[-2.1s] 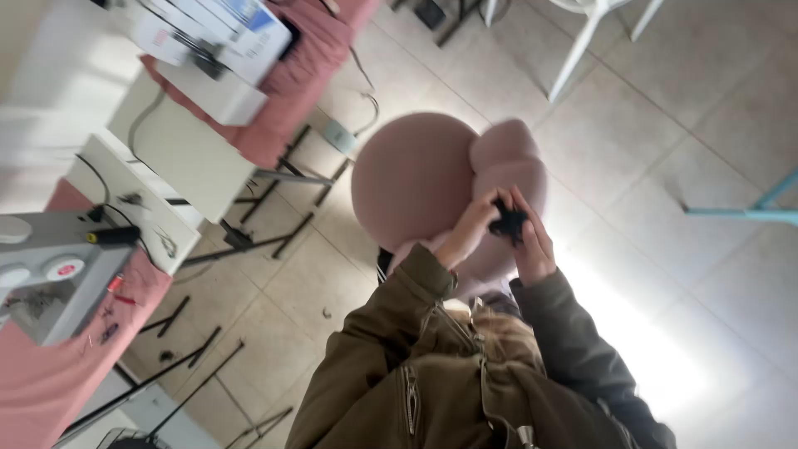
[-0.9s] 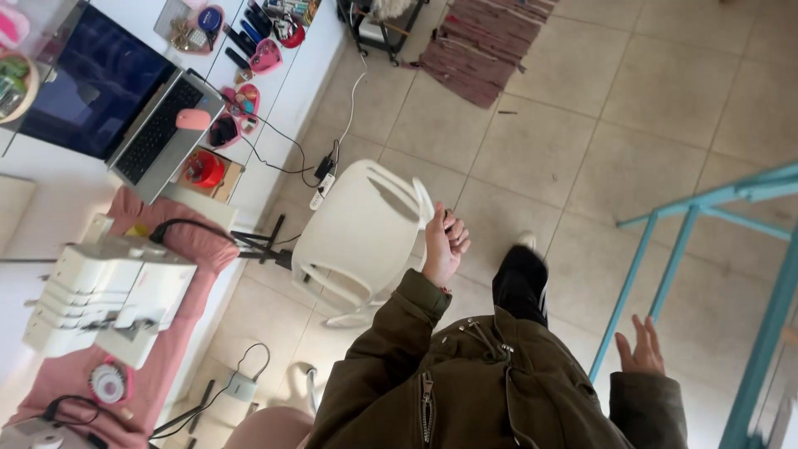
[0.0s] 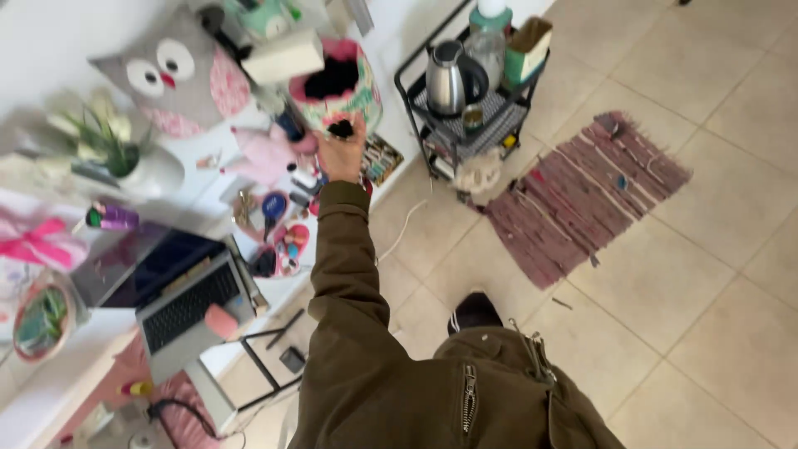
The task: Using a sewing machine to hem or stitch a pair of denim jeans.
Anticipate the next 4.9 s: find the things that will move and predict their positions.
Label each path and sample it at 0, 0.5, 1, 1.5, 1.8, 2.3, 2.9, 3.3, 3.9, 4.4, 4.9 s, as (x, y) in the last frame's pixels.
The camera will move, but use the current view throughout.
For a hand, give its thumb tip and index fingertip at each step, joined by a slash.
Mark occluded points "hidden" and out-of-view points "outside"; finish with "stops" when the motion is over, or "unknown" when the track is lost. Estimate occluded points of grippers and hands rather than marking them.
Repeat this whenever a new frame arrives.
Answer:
left hand: (313, 127)/(339, 115) (433, 142)/(441, 137) (761, 386)/(762, 397) outside outside outside outside outside outside outside outside
right hand: (624, 380)/(634, 363) (613, 391)/(615, 381) outside outside outside outside outside outside outside outside outside

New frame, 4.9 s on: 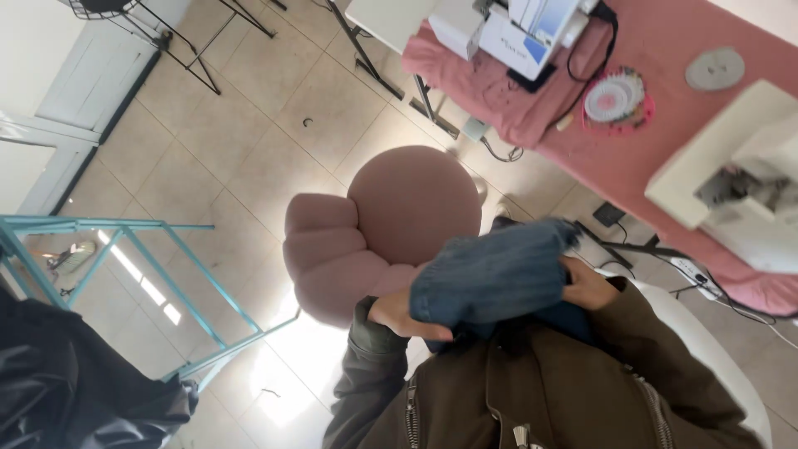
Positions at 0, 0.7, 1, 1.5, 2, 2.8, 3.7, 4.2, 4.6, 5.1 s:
blue denim jeans: (496, 281) outside outside outside outside outside outside stops
left hand: (440, 358)/(475, 312) outside outside outside (424, 7)/outside (390, 28)/outside outside outside outside outside
right hand: (550, 290)/(533, 259) (516, 77)/(499, 72) outside outside (397, 95)/(399, 77) (594, 49)/(597, 43) (585, 91)/(593, 82) (601, 32)/(612, 21) (598, 21)/(609, 11) (527, 68)/(550, 49)

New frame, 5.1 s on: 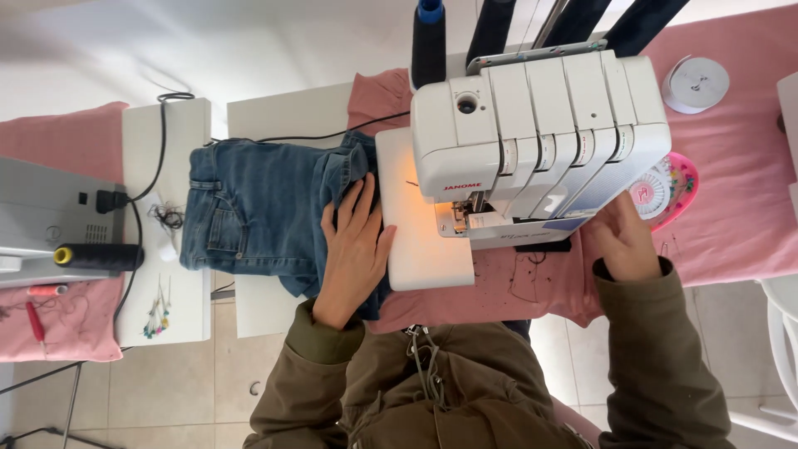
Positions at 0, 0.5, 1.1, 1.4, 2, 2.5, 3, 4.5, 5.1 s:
blue denim jeans: (281, 212) (281, 212) (281, 212) (281, 212) (279, 224) (263, 255) (229, 259) (252, 285) (307, 264)
white serger front cover: (526, 233) (526, 233) (528, 232) (540, 253) (535, 269) stops
left hand: (391, 226)/(385, 198) (390, 221)/(385, 195) (391, 226)/(386, 200) (386, 230)/(383, 203) (341, 226)/(306, 201) (230, 256)/(246, 241) (210, 302)/(189, 291) (351, 306)/(342, 288) (411, 276)/(407, 262)
right hand: (591, 214)/(592, 171) (576, 223)/(591, 176) (561, 225)/(589, 177) (571, 247)/(592, 234) (480, 341)/(461, 321) (324, 299)/(314, 268) (312, 154)/(313, 157) (423, 276)/(411, 273) (459, 323)/(480, 309)

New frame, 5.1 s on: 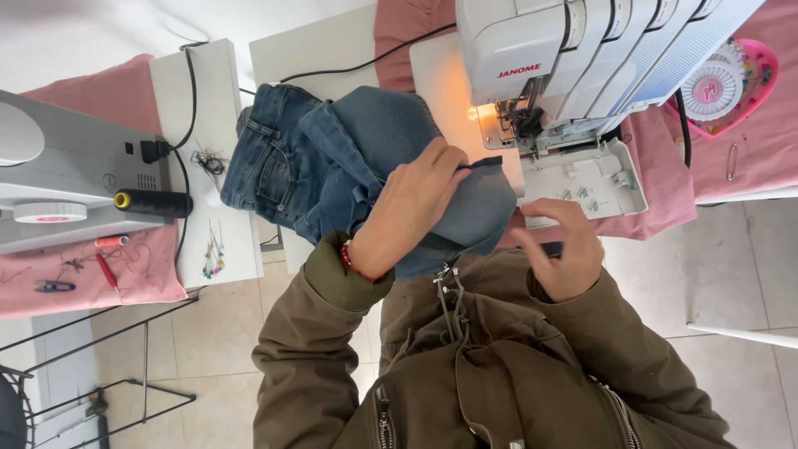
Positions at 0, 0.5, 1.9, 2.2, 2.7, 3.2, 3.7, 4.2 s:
blue denim jeans: (362, 168) (346, 174) (372, 156) (371, 156) (368, 150) (365, 149) (366, 141) (369, 138)
left hand: (467, 177)/(463, 161) (410, 182)/(399, 163) (478, 202)/(498, 156) (475, 215)/(492, 169) (474, 201)/(496, 156) (472, 195)/(495, 155) (476, 181)/(495, 142) (474, 173)/(497, 132)
right hand: (517, 228)/(542, 207) (462, 245)/(458, 238) (536, 192)/(514, 161) (534, 187)/(515, 153) (555, 155)/(527, 131) (519, 134)/(524, 124) (519, 136)/(533, 137) (525, 139)/(527, 134)

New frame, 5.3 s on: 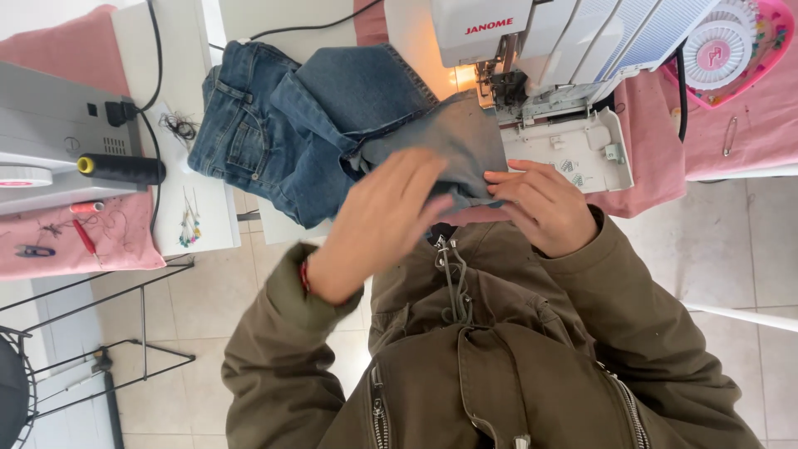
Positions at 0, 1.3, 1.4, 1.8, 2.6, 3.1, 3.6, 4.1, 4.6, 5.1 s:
blue denim jeans: (337, 135) (333, 155) (333, 152) (331, 149) (334, 145) (329, 132) (331, 128) stops
white serger front cover: (567, 152) (558, 164) (560, 162) (569, 110) (558, 106) stops
left hand: (436, 211)/(444, 166) (462, 189)/(475, 131) (462, 191)/(477, 131) (456, 193)/(477, 135) (459, 179)/(474, 131) (458, 169)/(474, 123) (454, 163)/(472, 118) (456, 161)/(463, 111) (451, 150)/(462, 98) (447, 137)/(461, 85)
right hand: (503, 201)/(500, 194) (597, 200)/(599, 178) (603, 194)/(606, 181) (612, 111)/(652, 76) (495, 214)/(477, 199) (496, 226)/(478, 203) (489, 216)/(480, 195) (489, 211)/(480, 192) (489, 205)/(482, 188) (489, 198)/(483, 184)

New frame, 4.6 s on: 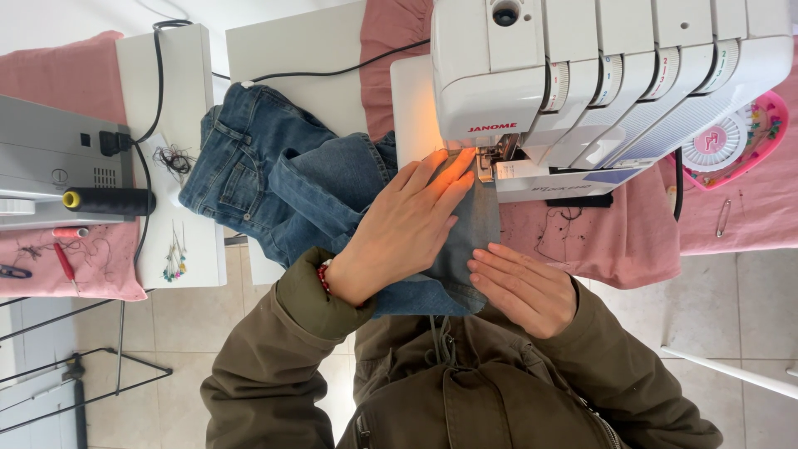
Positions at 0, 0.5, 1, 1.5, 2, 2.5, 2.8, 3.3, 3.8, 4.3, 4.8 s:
left hand: (450, 223)/(465, 175) (448, 209)/(465, 161) (439, 206)/(466, 160) (426, 232)/(471, 194) (418, 222)/(468, 185) (414, 206)/(470, 166) (415, 196)/(469, 159) (407, 186)/(465, 146) (407, 177)/(458, 139) (407, 168)/(448, 134) (402, 160)/(446, 117)
right hand: (486, 283)/(479, 267) (485, 277)/(481, 263) (487, 279)/(479, 263) (489, 300)/(478, 280) (490, 293)/(479, 274) (489, 278)/(480, 262) (484, 269)/(478, 254) (485, 254)/(480, 243) (487, 246)/(481, 238) (487, 235)/(486, 232) (488, 224)/(486, 218)

